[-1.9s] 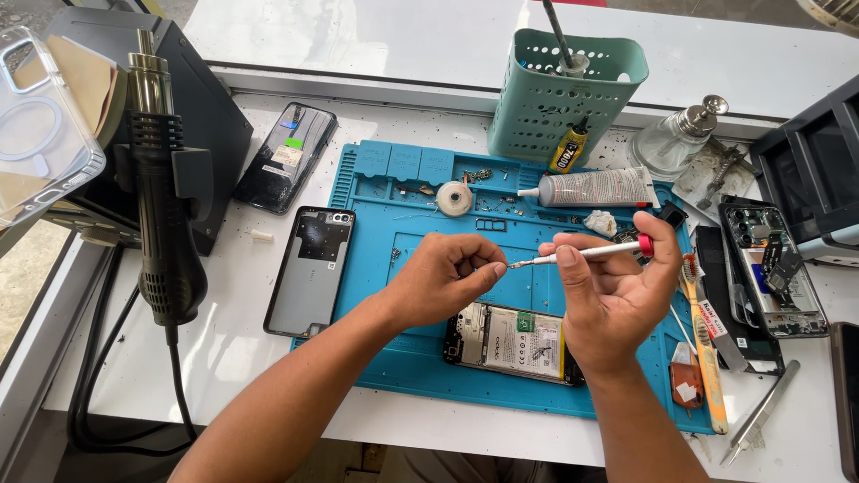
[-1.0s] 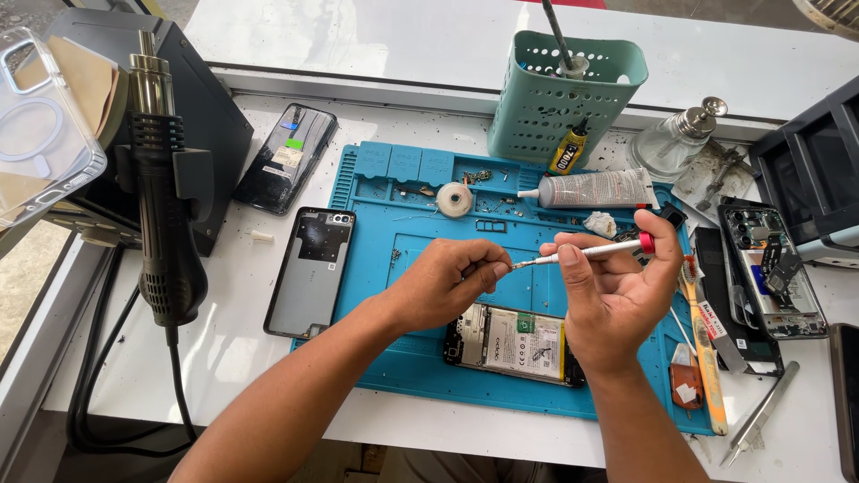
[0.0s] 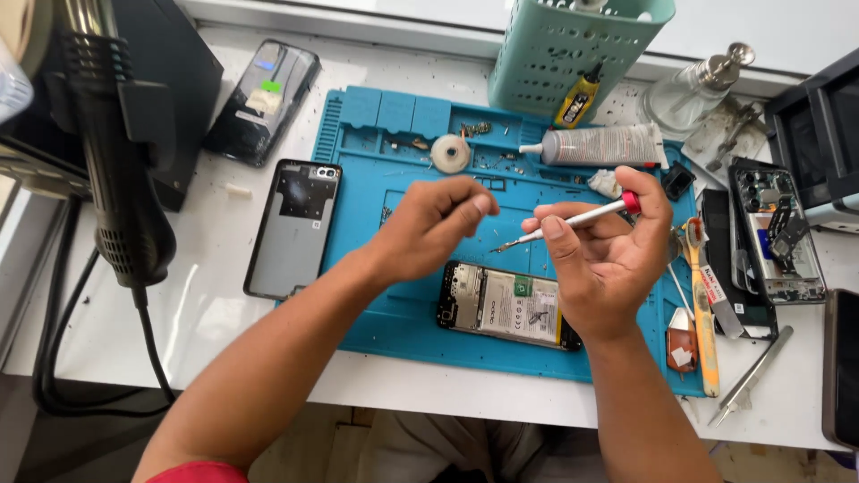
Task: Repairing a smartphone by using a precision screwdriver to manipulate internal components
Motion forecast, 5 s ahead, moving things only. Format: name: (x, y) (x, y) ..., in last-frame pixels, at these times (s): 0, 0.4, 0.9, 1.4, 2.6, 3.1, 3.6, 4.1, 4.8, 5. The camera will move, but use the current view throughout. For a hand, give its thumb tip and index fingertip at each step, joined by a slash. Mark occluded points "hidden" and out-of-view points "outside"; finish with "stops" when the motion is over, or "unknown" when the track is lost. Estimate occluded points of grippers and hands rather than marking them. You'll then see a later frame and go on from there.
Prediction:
silver precision screwdriver with red cap: (569, 224) (538, 250) (508, 261) (510, 259) (501, 264) (500, 266) (507, 261) (507, 247) (500, 248) (497, 249)
left hand: (486, 202)/(497, 215) (450, 157)/(468, 180) (435, 145)/(460, 164) (440, 147)/(462, 166) stops
right hand: (551, 222)/(611, 179) (515, 257)/(553, 209) (484, 273)/(515, 227) (489, 266)/(516, 222) (479, 272)/(500, 228) (479, 275)/(500, 228) (486, 267)/(510, 221) (492, 251)/(521, 212) (483, 251)/(509, 214) (482, 255)/(503, 213)

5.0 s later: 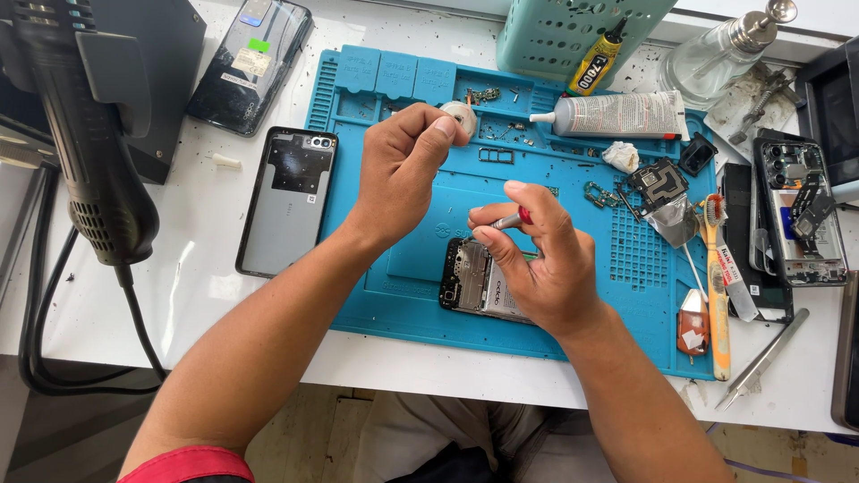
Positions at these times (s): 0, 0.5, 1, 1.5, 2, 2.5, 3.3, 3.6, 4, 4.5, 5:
silver precision screwdriver with red cap: (502, 224) (478, 223) (487, 211) (494, 209) (496, 205) (489, 205) (518, 199) (562, 193) (535, 213) (553, 235) (554, 228)
opened smartphone with exposed battery: (503, 284) (503, 284) (503, 284) (503, 284) (503, 284) (503, 284) (503, 284) (518, 288) (523, 289) stops
left hand: (446, 110)/(470, 137) (448, 111)/(470, 137) (449, 113)/(472, 138) (451, 114)/(474, 140) (451, 115)/(473, 140) (451, 116)/(471, 142) (474, 161)/(470, 170) (448, 312)/(452, 224) (455, 326)/(454, 241) (471, 288)/(467, 250) (463, 241)/(468, 247)
right hand: (486, 231)/(510, 185) (470, 235)/(471, 181) (471, 215)/(487, 160) (467, 211)/(499, 160) (479, 208)/(499, 152) (477, 218)/(493, 157) (496, 205)/(543, 140) (552, 182)/(606, 120) (501, 232)/(524, 147) (515, 268)/(522, 188) (517, 259)/(524, 185)

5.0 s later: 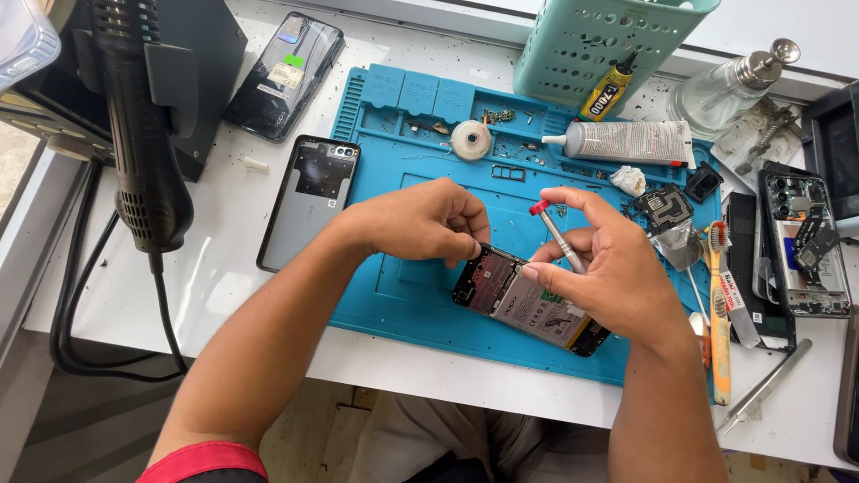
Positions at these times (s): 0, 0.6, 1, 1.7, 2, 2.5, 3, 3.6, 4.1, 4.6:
silver precision screwdriver with red cap: (562, 243) (566, 241) (569, 239) (580, 236) (578, 235) (583, 234) (584, 236) (563, 240) (560, 229) (557, 213)
opened smartphone with exposed battery: (533, 302) (539, 300) (545, 300) (552, 290) (553, 291) (554, 289) (558, 288) (550, 294) (543, 295) (536, 303)
left hand: (475, 251)/(479, 257) (494, 241)/(488, 246) (493, 245)/(491, 249) (496, 234)/(499, 239) (497, 235)/(496, 241) (506, 229)/(500, 237) (506, 230)/(501, 237) (487, 273)/(483, 249) (479, 323)/(489, 247) (485, 347)/(486, 257)
right hand: (526, 271)/(536, 201) (530, 265)/(540, 199) (534, 266)/(547, 200) (542, 256)/(558, 196) (540, 257)/(556, 197) (545, 256)/(561, 194) (546, 257)/(563, 194) (532, 260)/(538, 202) (538, 241)/(544, 193) (545, 204)/(581, 153)

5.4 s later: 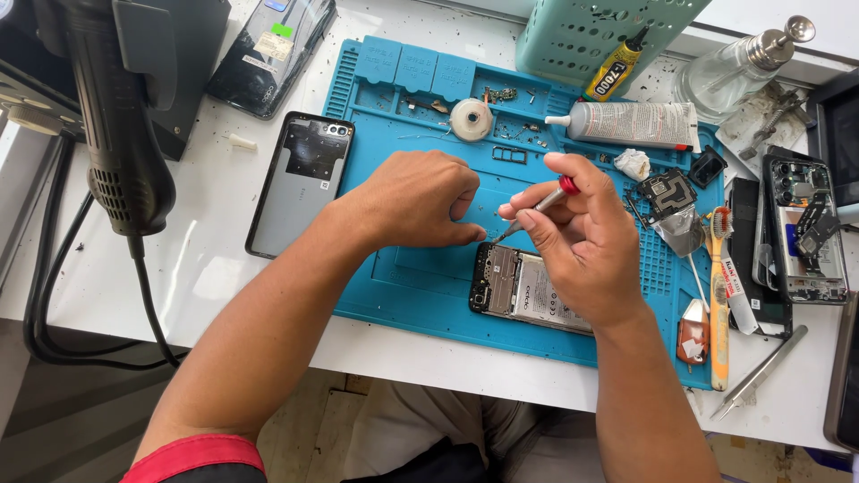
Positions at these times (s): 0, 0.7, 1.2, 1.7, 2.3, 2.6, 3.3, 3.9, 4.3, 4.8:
silver precision screwdriver with red cap: (537, 209) (521, 218) (523, 211) (523, 207) (524, 209) (527, 209) (573, 186) (564, 191) (570, 189) (556, 208)
left hand: (479, 237)/(448, 220) (479, 239)/(448, 218) (477, 239)/(447, 219) (480, 214)/(446, 210) (477, 206)/(444, 205) (478, 207)/(445, 205) (508, 221)/(500, 224) (495, 234)/(488, 230) (491, 236)/(491, 230) (486, 202)/(481, 205)
right hand: (519, 217)/(548, 165) (502, 230)/(525, 183) (513, 224)/(527, 167) (510, 222)/(529, 161) (506, 227)/(532, 163) (498, 223)/(536, 167) (540, 189)/(602, 136) (537, 192)/(598, 138) (541, 188)/(606, 140) (535, 208)/(572, 151)

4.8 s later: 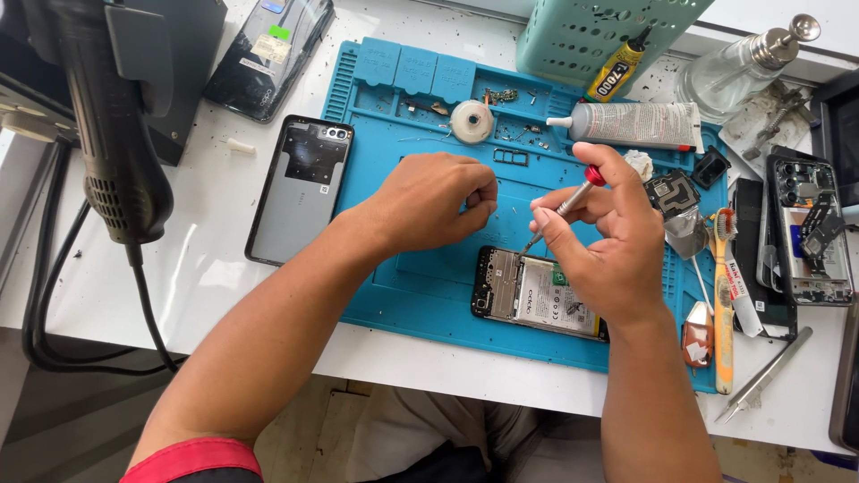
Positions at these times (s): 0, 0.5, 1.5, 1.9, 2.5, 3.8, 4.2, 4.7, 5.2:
silver precision screwdriver with red cap: (560, 212) (560, 210) (544, 232) (554, 221) (555, 212) (603, 186) (603, 187) (600, 191) (594, 192)
left hand: (488, 205)/(483, 208) (488, 206)/(482, 208) (482, 208)/(480, 210) (484, 209)/(481, 211) (486, 209)/(481, 209) (511, 206)/(515, 208) (513, 204)/(515, 210) (513, 210)/(510, 213) (502, 221)/(511, 222)
right hand: (538, 212)/(575, 155) (540, 211)/(575, 154) (528, 253)/(544, 202) (527, 244)/(559, 183) (529, 227)/(578, 149) (580, 184)/(666, 145) (579, 183)/(666, 147) (577, 188)/(656, 150) (569, 191)/(648, 147)

